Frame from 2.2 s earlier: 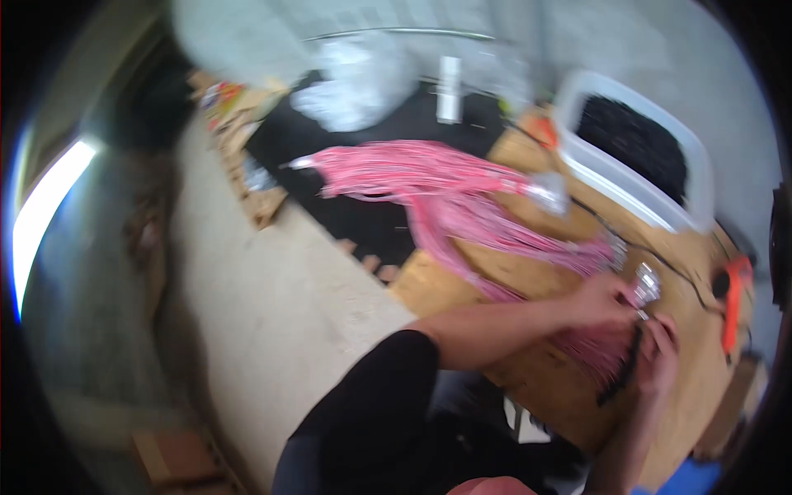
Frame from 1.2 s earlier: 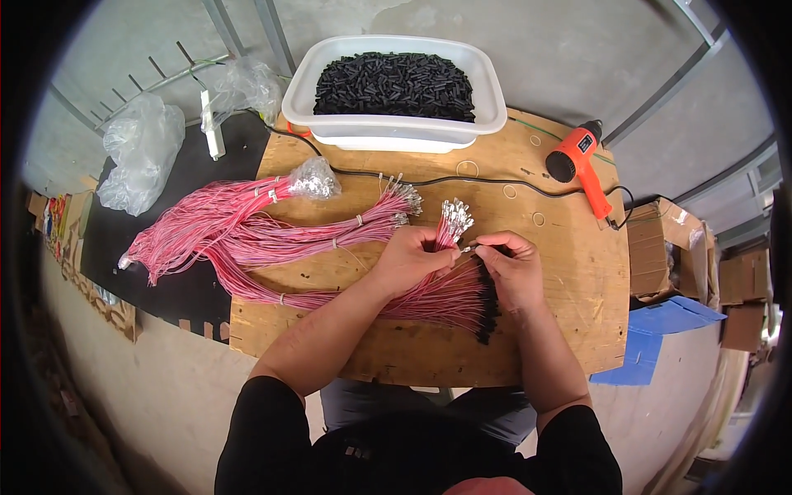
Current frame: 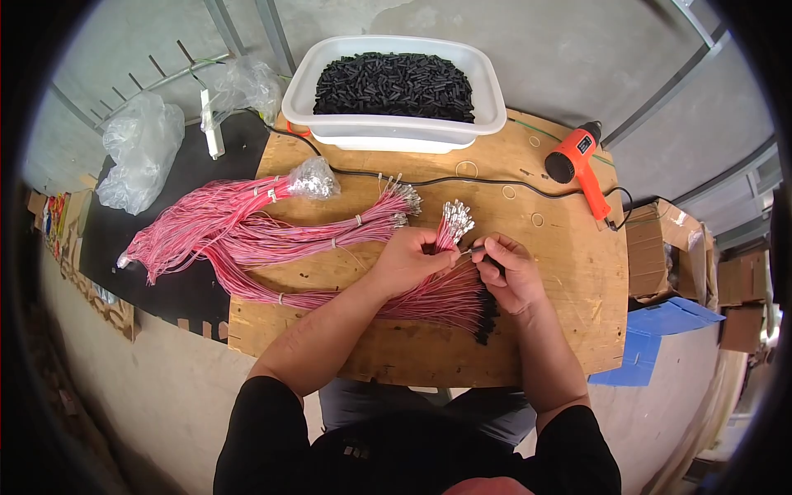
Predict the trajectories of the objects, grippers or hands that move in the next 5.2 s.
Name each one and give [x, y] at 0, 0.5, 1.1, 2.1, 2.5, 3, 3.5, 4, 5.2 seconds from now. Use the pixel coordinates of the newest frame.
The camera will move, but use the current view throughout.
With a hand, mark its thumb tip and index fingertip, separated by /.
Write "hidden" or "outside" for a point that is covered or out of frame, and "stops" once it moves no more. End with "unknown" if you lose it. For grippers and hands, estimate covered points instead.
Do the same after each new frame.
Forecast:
pink wire bundle with metal terminals: [449, 233] [451, 234] [450, 235] [452, 237] [455, 241] [453, 241] [459, 245] [454, 239] [467, 233]
handful of small black sleeves: [493, 262] [489, 268] [492, 269] [505, 249] [496, 256] [503, 250] stops
left hand: [456, 255]/[455, 259] [456, 258]/[455, 261] [456, 257]/[454, 258] [458, 260]/[456, 250] [462, 267]/[459, 252] [458, 270]/[453, 258] [463, 277]/[456, 263] [459, 268]/[458, 258] [468, 256]/[462, 247]
right hand: [491, 240]/[480, 242] [484, 243]/[477, 248] [484, 245]/[479, 249] [491, 242]/[488, 237] [471, 257]/[471, 252] [485, 248]/[481, 240] stops

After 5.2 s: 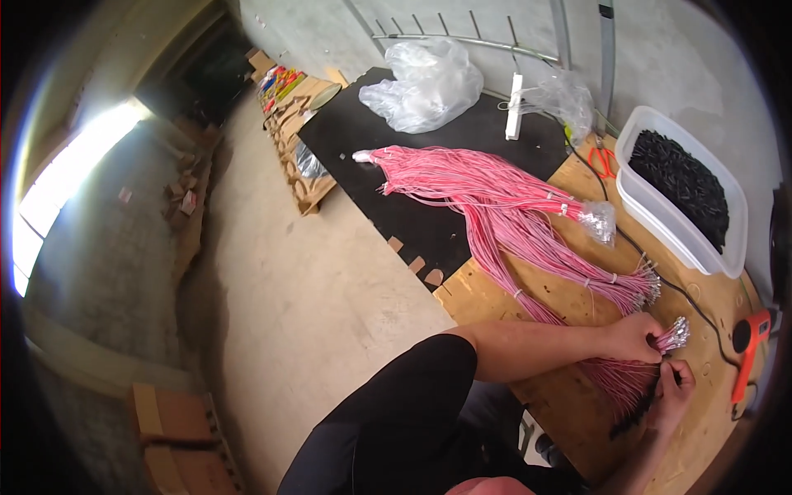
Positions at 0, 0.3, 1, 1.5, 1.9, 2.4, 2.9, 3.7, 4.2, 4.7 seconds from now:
handful of small black sleeves: [677, 377] [678, 371] [682, 382] [678, 394] [671, 378] [676, 372] [674, 374] [673, 374] [669, 384] [665, 384]
right hand: [667, 364]/[666, 367] [670, 362]/[669, 359] [690, 363]/[691, 349] [689, 371]/[693, 353] [686, 359]/[684, 350] [668, 361]/[671, 353] [665, 360]/[668, 353] [665, 360]/[666, 353] [677, 361]/[673, 356] [675, 360]/[668, 360]

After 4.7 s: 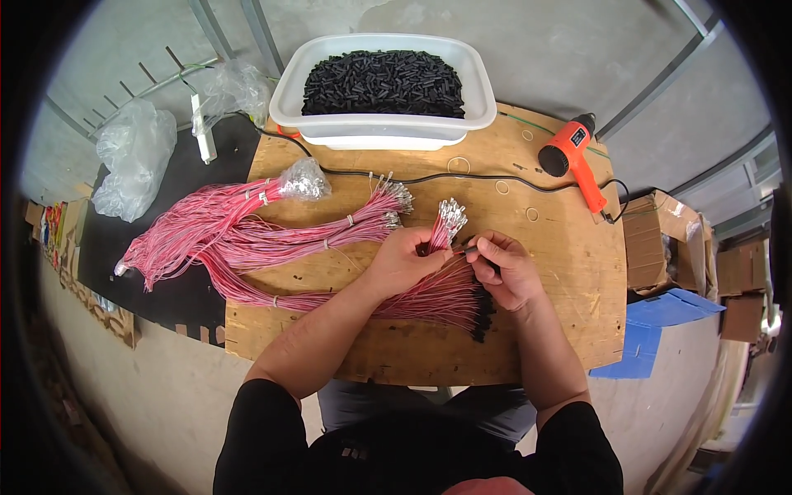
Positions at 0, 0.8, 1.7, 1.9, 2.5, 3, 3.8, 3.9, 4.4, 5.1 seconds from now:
handful of small black sleeves: [491, 265] [488, 252] [505, 255] [504, 255] [494, 260] [497, 261] [495, 249] [495, 249] [493, 253] [489, 266]
right hand: [483, 239]/[474, 244] [466, 251]/[464, 247] [499, 235]/[489, 226] [498, 233]/[489, 220] [484, 237]/[475, 226] [487, 236]/[483, 232] [472, 246]/[469, 238] [472, 247]/[469, 238] [469, 248]/[466, 243] [481, 240]/[469, 243]

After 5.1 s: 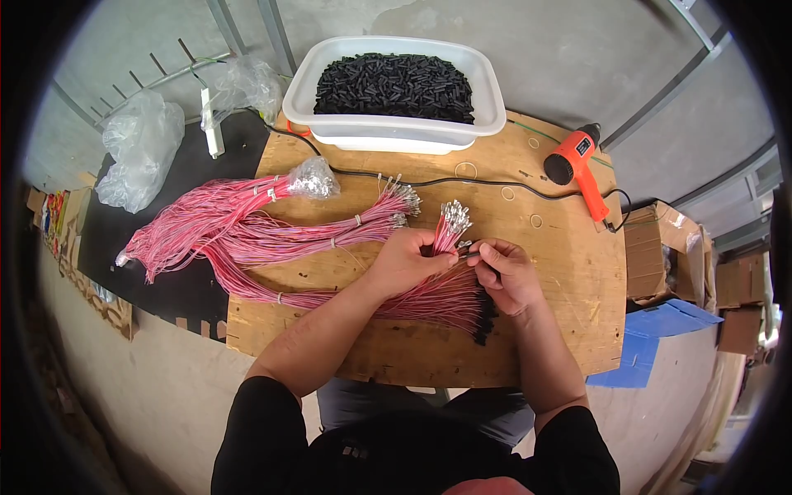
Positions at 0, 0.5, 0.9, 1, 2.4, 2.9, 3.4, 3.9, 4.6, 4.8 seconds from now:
handful of small black sleeves: [493, 270] [492, 273] [505, 249] [506, 251] [501, 258] [511, 254] [519, 250] [523, 252] [516, 248] [513, 256]
right hand: [486, 244]/[474, 247] [481, 248]/[471, 249] [489, 242]/[484, 237] [486, 245]/[481, 239] [477, 251]/[476, 248] [487, 243]/[475, 245] [517, 229]/[508, 215] [520, 226]/[511, 214] [523, 222]/[507, 223] [513, 228]/[497, 223]

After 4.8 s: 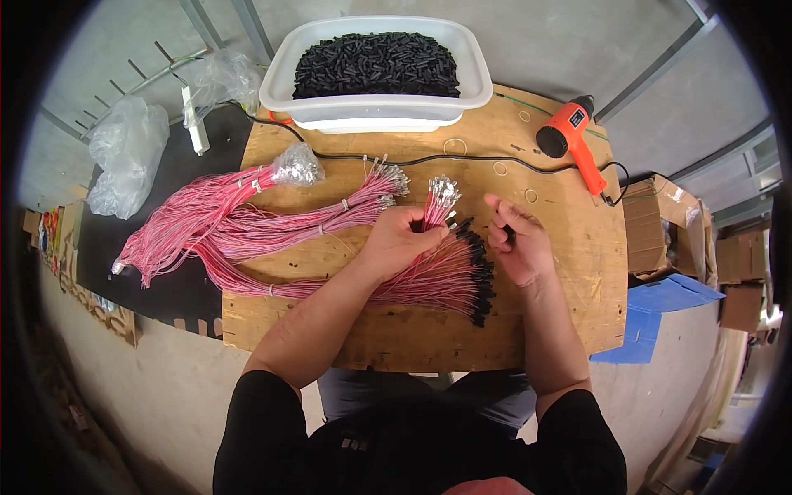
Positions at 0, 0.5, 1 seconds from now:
handful of small black sleeves: [509, 233] [494, 229] [491, 231]
right hand: [507, 204]/[490, 199] [471, 228]/[468, 217] [470, 233]/[469, 224]

